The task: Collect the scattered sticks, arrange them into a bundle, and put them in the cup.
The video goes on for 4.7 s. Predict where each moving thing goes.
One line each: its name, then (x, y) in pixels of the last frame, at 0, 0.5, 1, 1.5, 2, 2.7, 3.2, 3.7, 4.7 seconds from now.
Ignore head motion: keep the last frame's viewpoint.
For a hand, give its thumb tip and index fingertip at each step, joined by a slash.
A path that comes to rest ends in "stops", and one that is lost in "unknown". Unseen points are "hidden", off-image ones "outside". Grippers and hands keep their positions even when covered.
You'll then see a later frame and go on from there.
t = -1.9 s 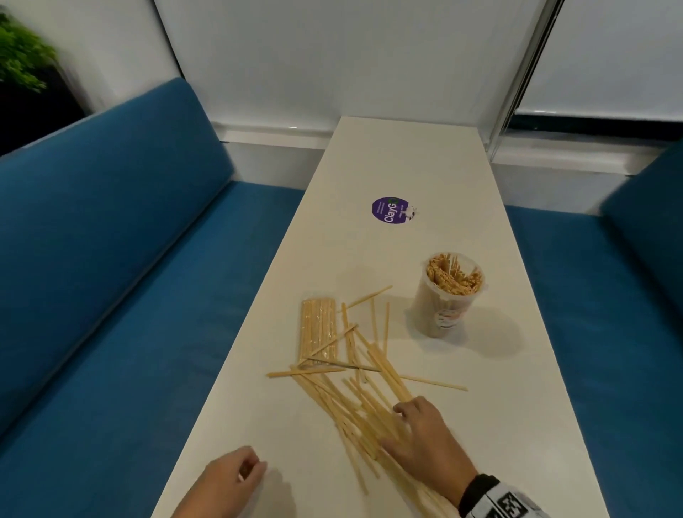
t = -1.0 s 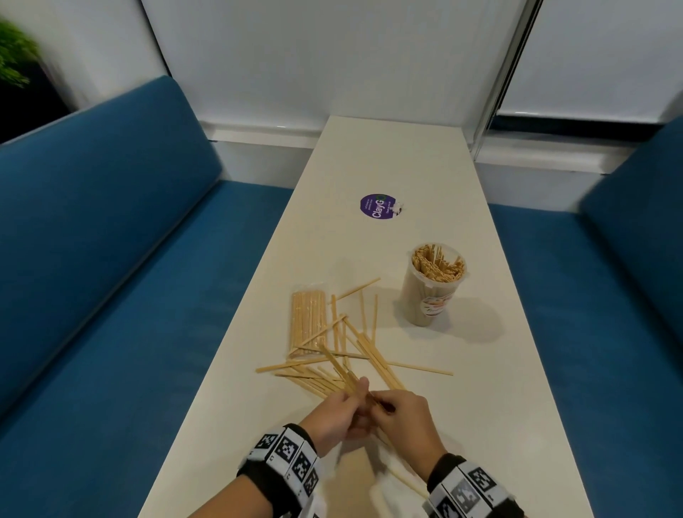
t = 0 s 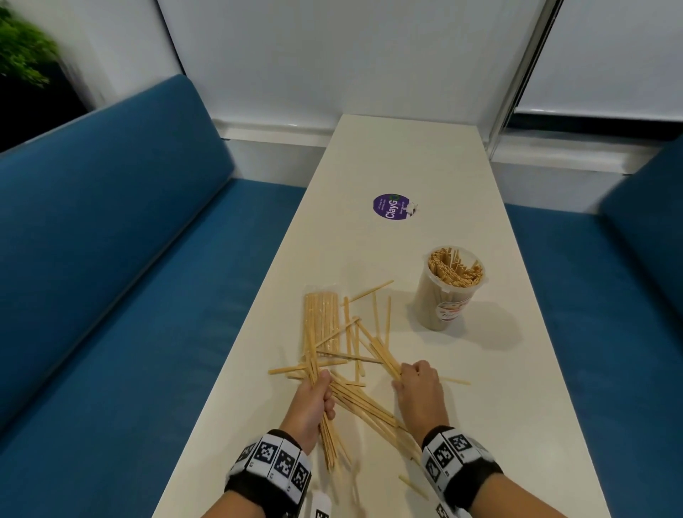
bundle of wooden sticks: (321, 406) (328, 400) (339, 402) (326, 404) (346, 394) (351, 387) (332, 358) (367, 352) (363, 304)
left hand: (325, 371)/(333, 381) (347, 375)/(341, 385) (340, 354)/(353, 371) (330, 374)/(334, 386) (364, 352)/(364, 377) (361, 361)/(363, 376) (343, 338)/(346, 351) (379, 341)/(393, 342) (367, 290)/(380, 310)
right hand: (397, 374)/(400, 368) (408, 378)/(406, 384) (355, 383)/(361, 401) (380, 408)/(378, 416) (379, 394)/(380, 398) (369, 393)/(367, 402) (417, 384)/(412, 393) (384, 344)/(381, 351) (408, 347)/(388, 370)

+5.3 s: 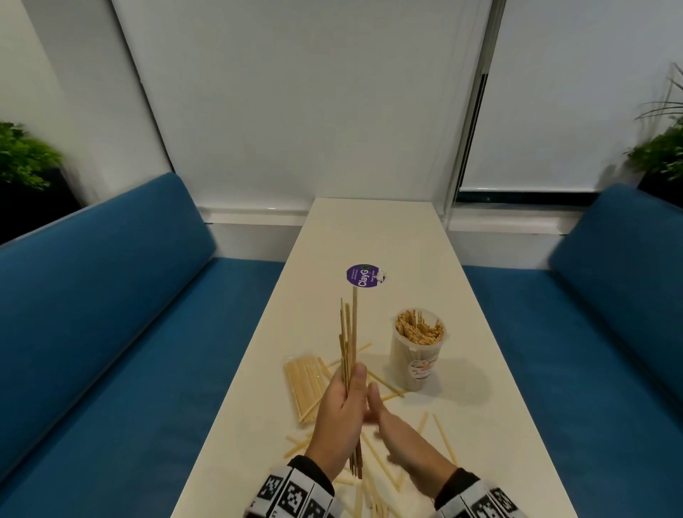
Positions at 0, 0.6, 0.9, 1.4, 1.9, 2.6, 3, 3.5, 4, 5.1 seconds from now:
bundle of wooden sticks: (351, 374) (365, 469) (338, 417) (321, 384) (309, 504) (300, 517) (327, 476) (323, 453) (324, 399) (378, 400)
left hand: (363, 367)/(372, 376) (383, 415)/(378, 447) (334, 364)/(340, 399) (333, 362)/(336, 390) (320, 509)/outside (317, 490)/(315, 517) (339, 427)/(347, 461) (322, 419)/(330, 438) (324, 372)/(335, 381) (392, 436)/(392, 420)
right hand: (370, 380)/(342, 417) (356, 382)/(343, 394) (378, 384)/(360, 405) (357, 402)/(339, 428) outside/(381, 513) outside (346, 466)/(355, 471) (336, 467)/(341, 456) (373, 414)/(361, 437) (366, 365)/(361, 419)

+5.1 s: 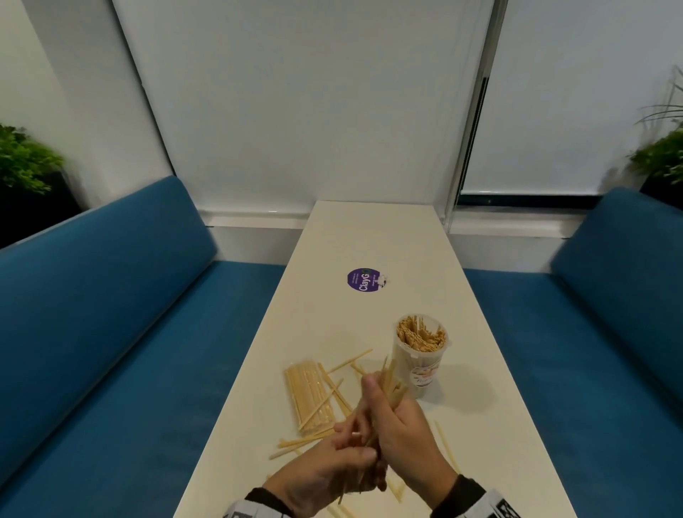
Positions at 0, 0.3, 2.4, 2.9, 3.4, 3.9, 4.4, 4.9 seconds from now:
bundle of wooden sticks: (379, 411) (381, 387) (429, 320) hidden hidden hidden hidden hidden
left hand: (393, 449)/(393, 431) (354, 397)/(392, 420) unknown
right hand: (367, 375)/(361, 431) (364, 356)/(363, 389) (421, 299)/(435, 307) (418, 321)/(413, 308) outside outside (434, 475)/(457, 461) (423, 487)/(424, 489)

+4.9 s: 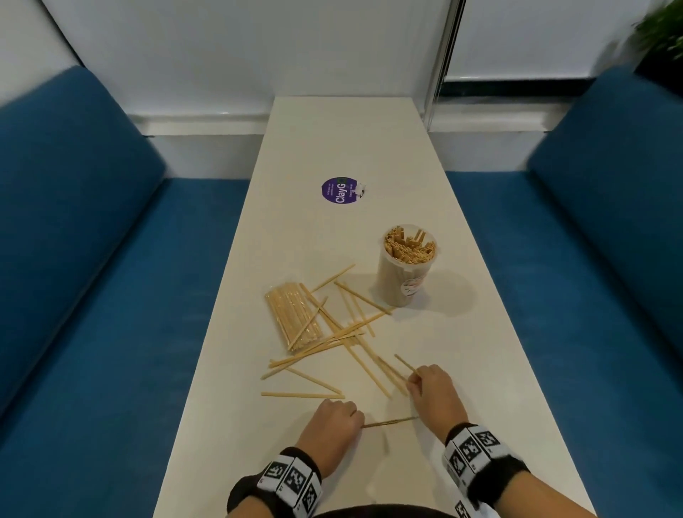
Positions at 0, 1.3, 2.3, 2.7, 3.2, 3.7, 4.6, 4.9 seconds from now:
bundle of wooden sticks: (347, 342) (342, 357) (324, 343) (330, 342) (337, 353) (386, 342) (359, 351) (390, 309)
left hand: (336, 477)/(345, 462) (298, 357)/(300, 351) (281, 380)/(283, 389) (314, 395)/(307, 363) (300, 390)/(301, 380) (323, 364)/(323, 369) (376, 369)/(368, 354) (368, 337)/(380, 363)
right hand: (410, 384)/(411, 385) (408, 412)/(393, 401) (323, 331)/(361, 300) (343, 328)/(354, 326) (370, 347)/(365, 334) (384, 345)/(377, 350) (348, 333)/(344, 353) (390, 293)/(376, 309)

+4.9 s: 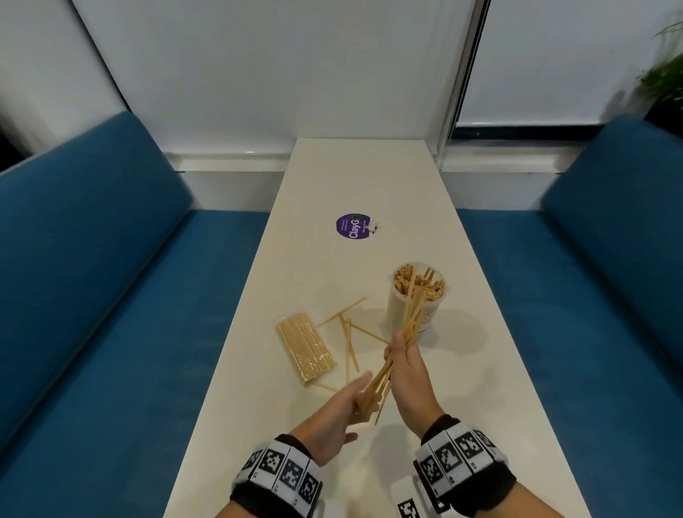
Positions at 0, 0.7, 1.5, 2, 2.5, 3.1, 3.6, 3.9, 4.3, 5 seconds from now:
bundle of wooden sticks: (397, 347) (378, 352) (303, 333) (293, 353) (322, 311) (338, 308) (316, 303) (291, 347) (283, 396) (326, 353)
left hand: (375, 374)/(386, 402) (342, 357)/(366, 373) (312, 320)/(317, 324) (305, 351)/(313, 363) (324, 318)/(323, 324) (329, 319)/(328, 324) (318, 308)/(326, 308) (297, 347)/(305, 349) (296, 372)/(296, 395) (357, 335)/(346, 352)
right hand: (397, 331)/(384, 346) (360, 343)/(357, 352) (340, 354)/(320, 375) (340, 378)/(346, 382) (353, 347)/(359, 349) (378, 353)/(374, 356) (380, 346)/(378, 351) (374, 360)/(371, 363) (350, 389)/(352, 390) (346, 378)/(336, 377)

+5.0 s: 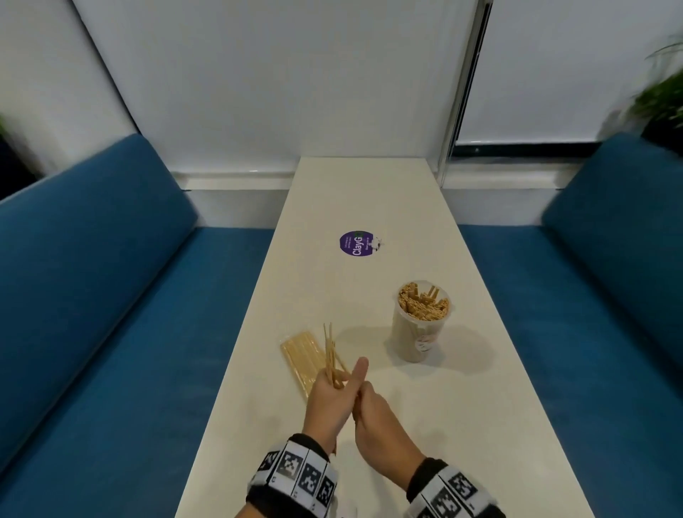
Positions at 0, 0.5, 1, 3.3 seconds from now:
bundle of wooden sticks: (332, 374) (321, 345) (371, 382) hidden
left hand: (363, 355)/(352, 373) (330, 327)/(347, 351) (385, 378)/(390, 388) unknown
right hand: (353, 400)/(342, 398) (355, 376)/(338, 386) (346, 354)/(361, 319) unknown

